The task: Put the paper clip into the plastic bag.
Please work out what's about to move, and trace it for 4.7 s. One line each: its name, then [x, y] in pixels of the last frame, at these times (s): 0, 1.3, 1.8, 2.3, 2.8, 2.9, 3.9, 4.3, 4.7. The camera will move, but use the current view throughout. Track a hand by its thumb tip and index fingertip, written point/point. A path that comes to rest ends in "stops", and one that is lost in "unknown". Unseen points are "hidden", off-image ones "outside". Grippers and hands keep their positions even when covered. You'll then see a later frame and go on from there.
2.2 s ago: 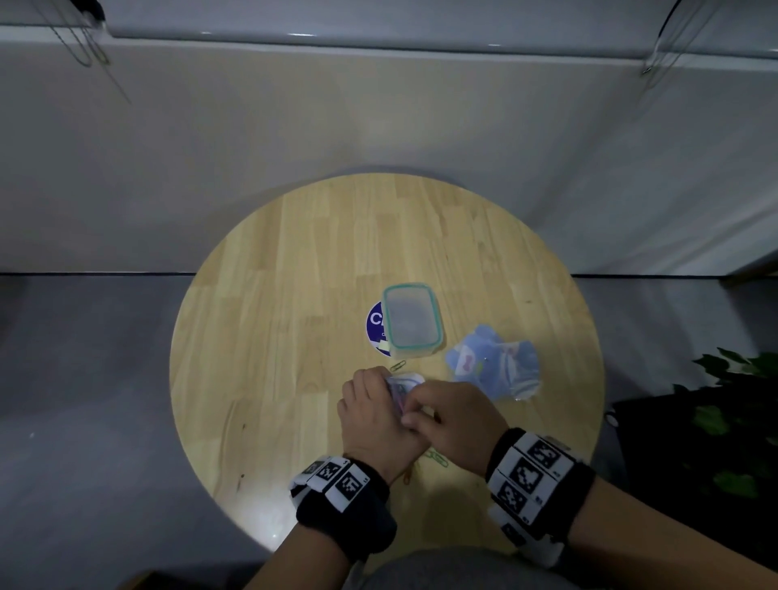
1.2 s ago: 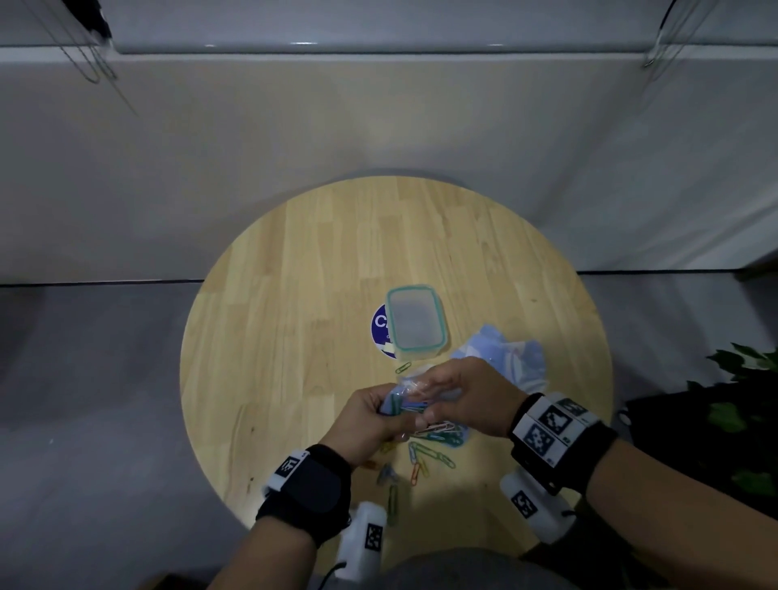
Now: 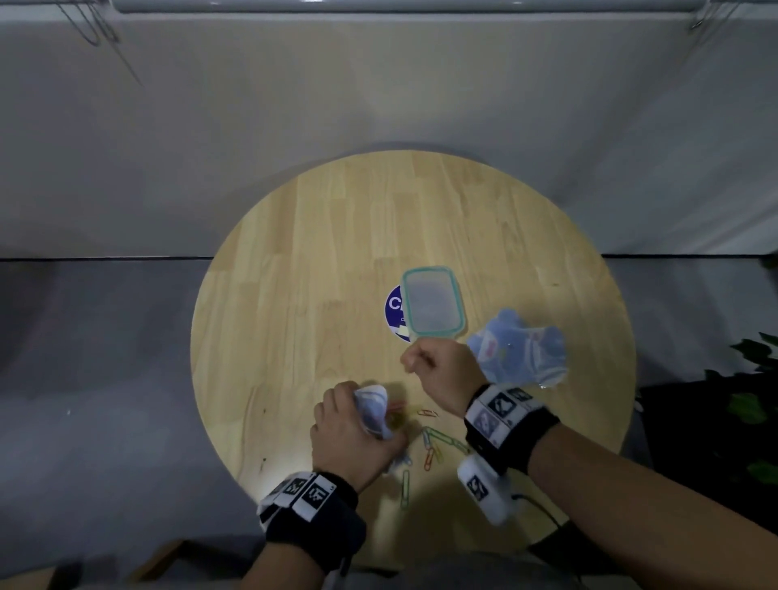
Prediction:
clear blue zip bag with paper clips: [374, 412] [369, 433] [384, 423] [417, 395] [383, 397] [364, 405] [341, 430] [386, 422] [429, 419]
bunch of colored paper clips: [421, 434] [421, 434] [421, 434] [421, 434] [421, 434] [421, 434] [386, 424] [424, 400] [412, 407]
green paper clip: [444, 438] [432, 429] [443, 409] [413, 367] hidden hidden hidden hidden hidden
left hand: [406, 430]/[360, 396] [405, 453]/[358, 417] [419, 445]/[369, 403] [444, 416]/[395, 374] [420, 416]/[365, 377] [399, 423]/[345, 385] [371, 453]/[324, 408] [416, 446]/[369, 403] [441, 440]/[409, 390]
right hand: [414, 359]/[404, 361] [436, 443]/[440, 422] [446, 427]/[451, 421] [412, 382]/[418, 380] [469, 423]/[475, 418] [465, 444]/[469, 438] [421, 419]/[409, 411] [431, 410]/[434, 407] [455, 407]/[451, 405]

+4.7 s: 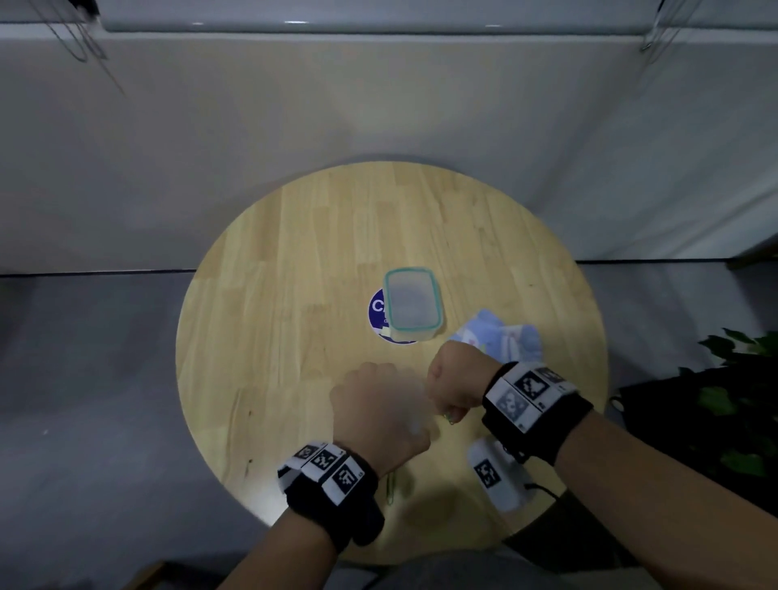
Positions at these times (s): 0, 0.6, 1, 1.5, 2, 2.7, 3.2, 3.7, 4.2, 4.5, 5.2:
clear blue zip bag with paper clips: [411, 411] [406, 402] [322, 410] [312, 428] [328, 419] [367, 396] [318, 424] [315, 432] [322, 429] [328, 429] [382, 386]
bunch of colored paper clips: [396, 397] [385, 408] [378, 414] [360, 427] [369, 422] [373, 431] [376, 438] [382, 445] [375, 451] [379, 442] [388, 447]
long green paper clip: [390, 487] [390, 487] [390, 487] [390, 487] [390, 487] [390, 487] [390, 489] [394, 445] [389, 423] [386, 409] [378, 369]
left hand: [422, 430]/[391, 384] [431, 418]/[378, 382] [364, 424]/[303, 399] [344, 447]/[292, 416] [357, 437]/[308, 406] [399, 413]/[346, 379] [352, 443]/[295, 410] [349, 452]/[294, 418] [355, 449]/[302, 414] [370, 445]/[309, 412] [414, 405]/[363, 370]
right hand: [434, 396]/[430, 394] [421, 374]/[409, 378] [414, 425]/[392, 399] [376, 423]/[365, 416] [381, 411]/[378, 408] [372, 371]/[366, 368] [379, 490]/[384, 416] [397, 459]/[379, 416] [397, 446]/[379, 441] [404, 446]/[389, 437] [381, 367]/[380, 360]

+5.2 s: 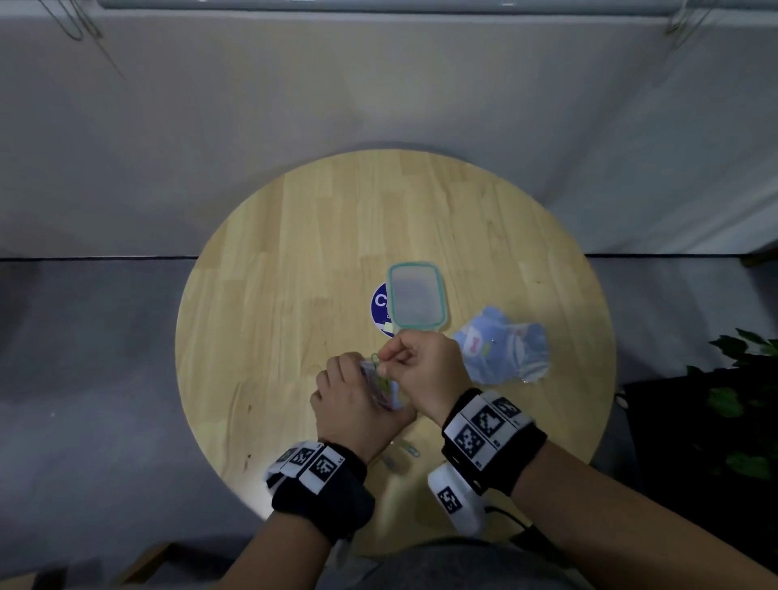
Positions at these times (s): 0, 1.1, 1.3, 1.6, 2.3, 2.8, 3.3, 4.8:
clear blue zip bag with paper clips: [383, 386] [416, 393] [406, 380] [408, 376] [382, 366] [315, 401] [316, 417] [319, 432]
bunch of colored paper clips: [401, 451] [401, 451] [401, 451] [401, 451] [401, 451] [401, 451] [401, 451] [369, 453]
left hand: [416, 407]/[364, 369] [418, 413]/[417, 391] [411, 399]/[408, 384] [413, 394]/[411, 371] [416, 390]/[367, 340] [349, 425]/[298, 391] [347, 438]/[296, 400] [350, 452]/[298, 411]
right hand: [382, 367]/[381, 361] [418, 389]/[407, 375] [412, 382]/[397, 365] [417, 361]/[410, 348] [389, 361]/[388, 356] [412, 421]/[382, 410] [436, 489]/[424, 454] [388, 445]/[386, 428]

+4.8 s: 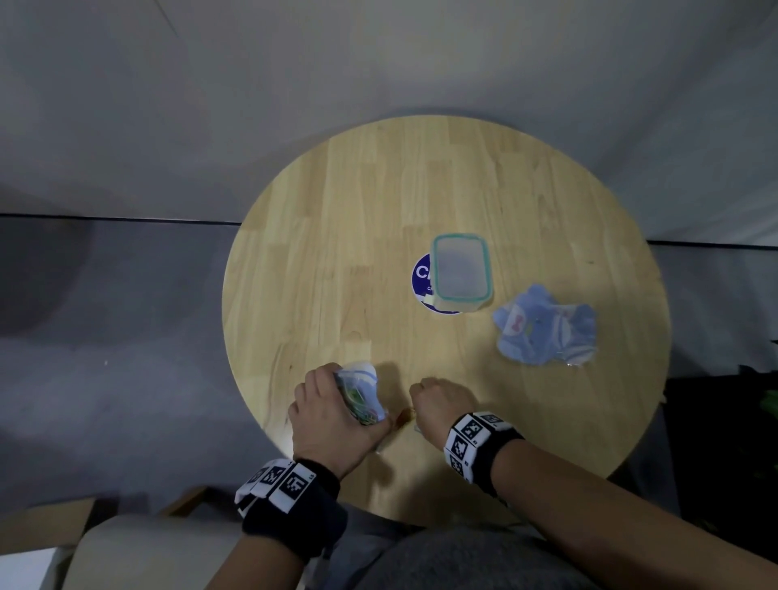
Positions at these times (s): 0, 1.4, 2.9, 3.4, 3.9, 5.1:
clear blue zip bag with paper clips: [360, 394] [359, 380] [361, 402] [378, 390] [350, 409] [367, 418]
left hand: [391, 416]/[340, 373] [392, 401]/[340, 362] [391, 426]/[344, 381] [411, 416]/[360, 371] [385, 430]/[333, 390] [398, 444]/[351, 397]
right hand: [424, 414]/[422, 398] [456, 419]/[444, 401] [415, 396]/[419, 400] [396, 351]/[401, 355] [403, 411]/[390, 407] [433, 427]/[426, 418]

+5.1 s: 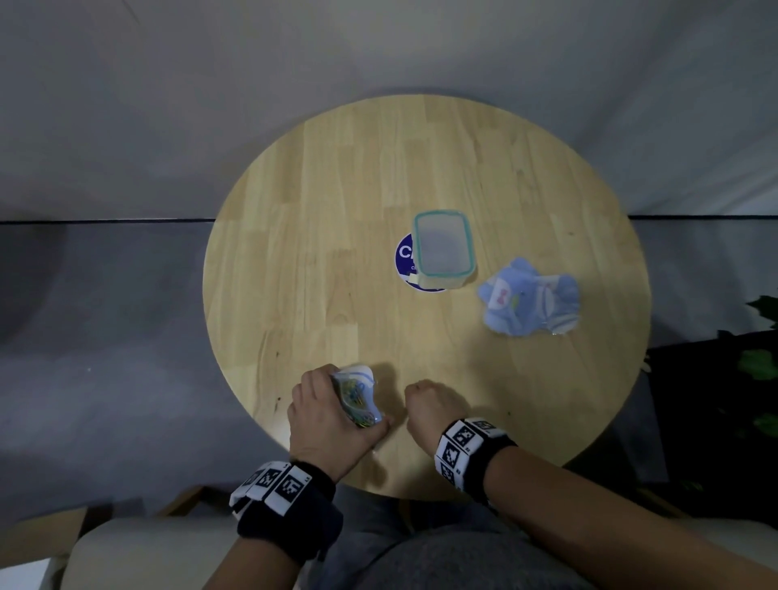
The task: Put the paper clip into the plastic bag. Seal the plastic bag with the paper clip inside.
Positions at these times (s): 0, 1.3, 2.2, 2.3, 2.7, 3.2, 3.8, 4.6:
clear blue zip bag with paper clips: [356, 397] [408, 334] [480, 266] [479, 265] [486, 262] [493, 277] [501, 292] [485, 290]
left hand: [389, 419]/[339, 378] [438, 361]/[389, 318] [482, 232]/[486, 220] [472, 226]/[484, 222] [457, 221]/[480, 223] [461, 229]/[490, 243] [495, 253]/[500, 256] [480, 251]/[475, 260]
right hand: [423, 403]/[417, 395] [415, 351]/[409, 325] [475, 239]/[468, 245] [476, 247]/[466, 245] [491, 235]/[491, 206] [502, 254]/[482, 217] [496, 260]/[489, 261] [509, 249]/[529, 255]

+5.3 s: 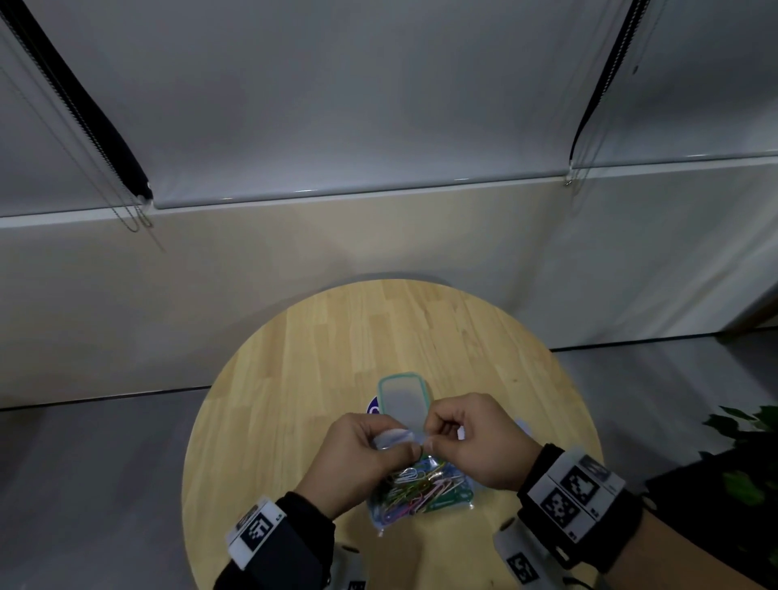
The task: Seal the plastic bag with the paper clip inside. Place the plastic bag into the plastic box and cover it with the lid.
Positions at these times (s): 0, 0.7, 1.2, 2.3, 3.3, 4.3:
clear blue zip bag with paper clips: [418, 484] [425, 472] [432, 476] [383, 508] [331, 477] [331, 477]
clear plastic box with teal-rimmed lid: [404, 400] [404, 400] [404, 400] [404, 400] [416, 460] [430, 512]
left hand: [416, 447]/[415, 450] [413, 438]/[412, 441] [419, 447]/[413, 449] [357, 499]/[349, 510] [394, 448]/[394, 460] [414, 505]/[403, 502]
right hand: [427, 440]/[432, 450] [431, 438]/[439, 446] [435, 446]/[442, 451] [410, 490]/[422, 492] [431, 473]/[424, 470] [458, 511]/[456, 515]

